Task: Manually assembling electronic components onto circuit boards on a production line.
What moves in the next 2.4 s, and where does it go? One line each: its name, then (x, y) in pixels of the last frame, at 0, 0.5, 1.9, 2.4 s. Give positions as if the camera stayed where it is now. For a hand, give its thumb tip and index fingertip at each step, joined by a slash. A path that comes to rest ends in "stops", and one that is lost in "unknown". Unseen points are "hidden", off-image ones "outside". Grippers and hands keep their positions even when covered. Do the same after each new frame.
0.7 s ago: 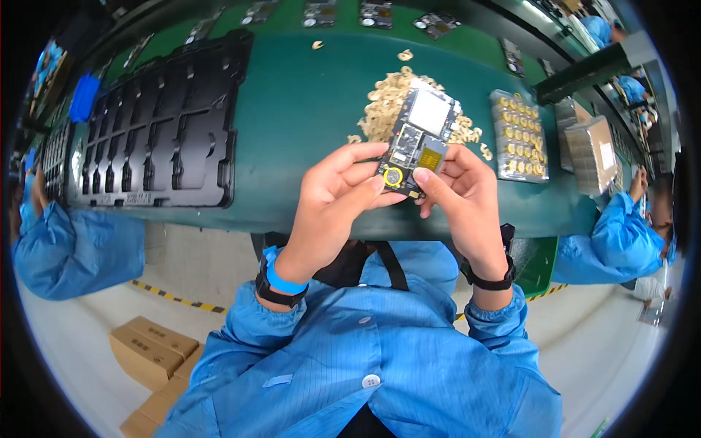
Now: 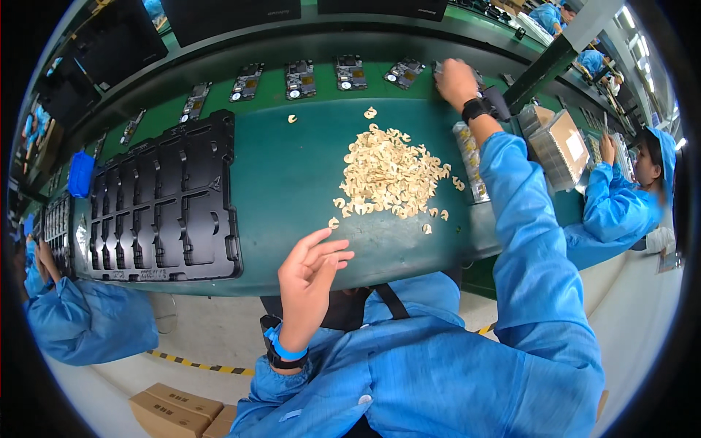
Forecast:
black circuit board with silver shield: (447, 77) (469, 84) stops
black circuit board with silver shield: (404, 72) (398, 59) (446, 253) (447, 242)
small yellow ring component: hidden hidden (454, 256) (428, 250)
left hand: (337, 254)/(333, 229) (352, 246)/(352, 225) (415, 254)/(425, 256) (424, 254)/(429, 252)
right hand: (433, 77)/(445, 71) (401, 62)/(406, 64) (465, 257)/(467, 249) (446, 261)/(447, 248)

